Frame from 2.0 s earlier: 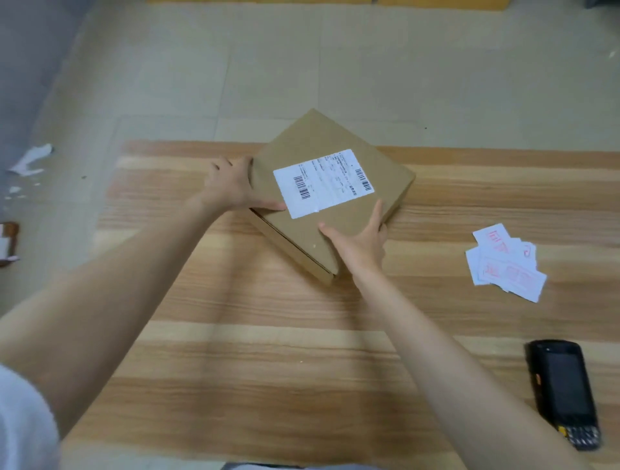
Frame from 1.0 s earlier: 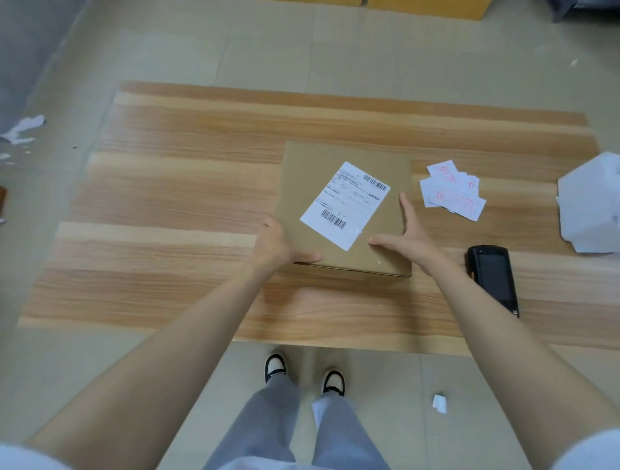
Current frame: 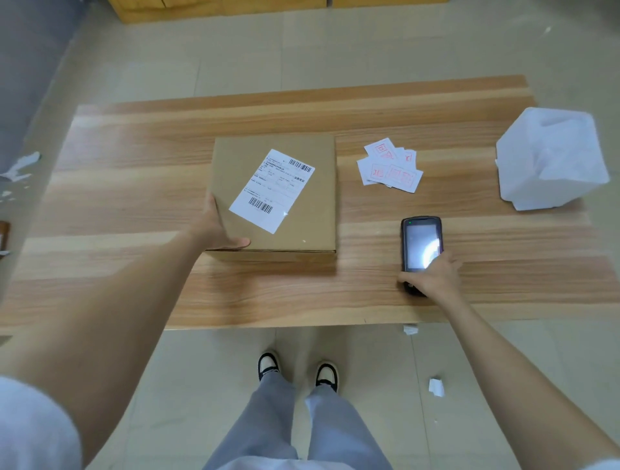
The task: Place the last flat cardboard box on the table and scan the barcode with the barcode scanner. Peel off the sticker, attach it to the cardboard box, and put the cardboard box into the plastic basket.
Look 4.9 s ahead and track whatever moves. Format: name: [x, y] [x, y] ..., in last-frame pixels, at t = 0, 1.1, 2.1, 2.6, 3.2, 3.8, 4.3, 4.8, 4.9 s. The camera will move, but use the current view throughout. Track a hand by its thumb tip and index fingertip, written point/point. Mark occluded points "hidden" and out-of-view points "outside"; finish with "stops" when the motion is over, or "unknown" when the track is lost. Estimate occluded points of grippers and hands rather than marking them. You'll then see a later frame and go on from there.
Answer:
black handheld barcode scanner: [422, 254] [245, 306] [419, 255] [425, 256] [434, 265] stops
white sticker with red stamp: [395, 175] [395, 175] [395, 175] [395, 175] [395, 175] [392, 179] [399, 126] [377, 103] [370, 105]
left hand: [246, 242]/[211, 191] [247, 270]/[187, 221] [250, 243]/[207, 196] [253, 244]/[209, 198] [339, 174]/[325, 140] [362, 168]/[358, 141] [395, 122]/[411, 127] [358, 105]/[372, 105] [352, 104]/[363, 106]
right hand: [395, 278]/[437, 261] [227, 336]/[235, 307] [391, 272]/[427, 254] [405, 278]/[437, 257] [414, 189]/[441, 180] [410, 185]/[415, 179] [395, 124]/[392, 127] [366, 93]/[362, 108] [358, 97]/[355, 111]

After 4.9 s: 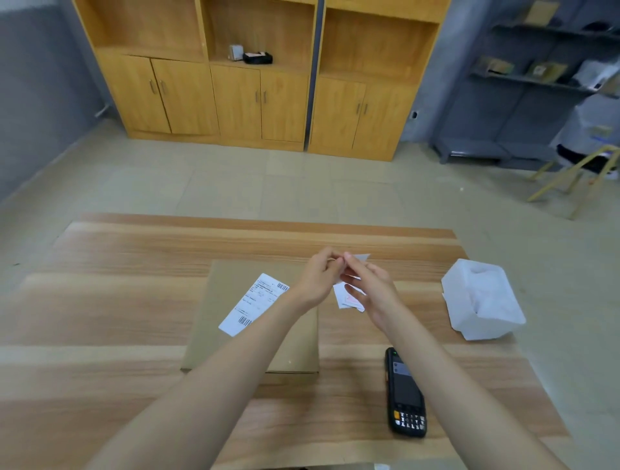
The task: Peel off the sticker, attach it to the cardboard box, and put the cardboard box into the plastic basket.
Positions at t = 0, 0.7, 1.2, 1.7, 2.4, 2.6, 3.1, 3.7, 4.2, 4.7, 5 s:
white sticker with red stamp: [354, 262] [346, 262] [341, 271] [335, 272] [325, 278] [327, 275] [334, 276] [350, 267] [386, 281] [417, 283] [396, 269]
white sticker backing paper: hidden hidden hidden hidden hidden hidden hidden [362, 258] [496, 286] [495, 278] hidden
left hand: [340, 259]/[348, 261] [332, 266]/[343, 268] [324, 269]/[334, 276] [321, 265]/[328, 276] [317, 261]/[324, 270] [317, 260]/[325, 267] [324, 263]/[332, 272] [335, 255]/[343, 261] [376, 271]/[383, 267] [398, 269]/[409, 273] [382, 260]/[391, 264]
right hand: [345, 255]/[342, 264] [339, 262]/[337, 265] [333, 267]/[329, 268] [330, 265]/[325, 264] [324, 263]/[318, 268] [323, 262]/[316, 266] [327, 268]/[321, 276] [380, 268]/[377, 272] [504, 297]/[500, 299] [498, 284]/[509, 271] [394, 275]/[400, 266]

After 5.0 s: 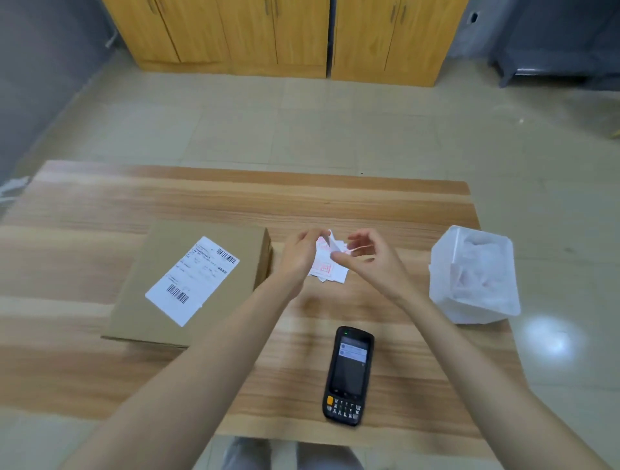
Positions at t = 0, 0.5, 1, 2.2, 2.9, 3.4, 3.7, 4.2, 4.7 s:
flat cardboard box with shipping label: [192, 283] [192, 283] [192, 283] [192, 283] [192, 283] [193, 281] [150, 290] outside outside
white sticker with red stamp: [337, 245] [204, 284] [140, 299] [208, 311] [209, 319] [212, 320] [176, 323] outside outside
left hand: [323, 231]/[332, 238] [182, 244]/[191, 269] [130, 309]/[131, 294] [188, 307]/[185, 308] [197, 311]/[187, 292] [179, 340]/[151, 276] [123, 354]/[91, 297] outside outside
right hand: [334, 253]/[346, 241] [203, 269]/[208, 275] [151, 297]/[148, 308] [221, 314]/[232, 295] [217, 316]/[223, 296] [218, 342]/[247, 291] [183, 355]/[209, 291] outside outside

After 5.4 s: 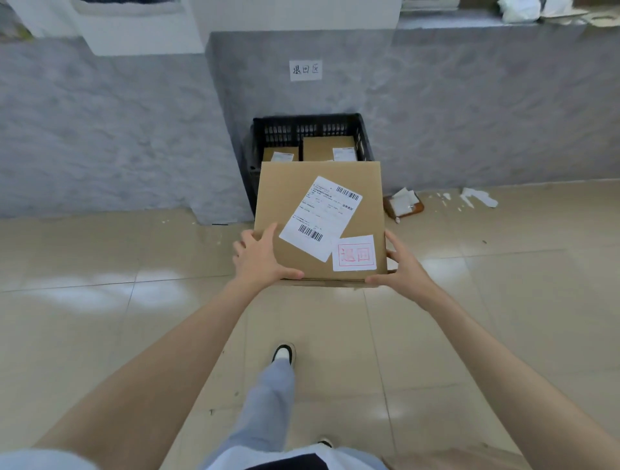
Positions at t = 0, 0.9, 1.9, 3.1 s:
flat cardboard box with shipping label: [321, 221] [312, 124] [332, 115] [332, 134]
white sticker with red stamp: [355, 253] [332, 140] [349, 125] [348, 143]
left hand: [305, 273]/[275, 221] [298, 152]/[278, 123] [323, 133]/[307, 115] [326, 149]/[313, 135]
right hand: [365, 285]/[380, 229] [341, 158]/[356, 130] [356, 136]/[363, 120] [354, 151]/[358, 139]

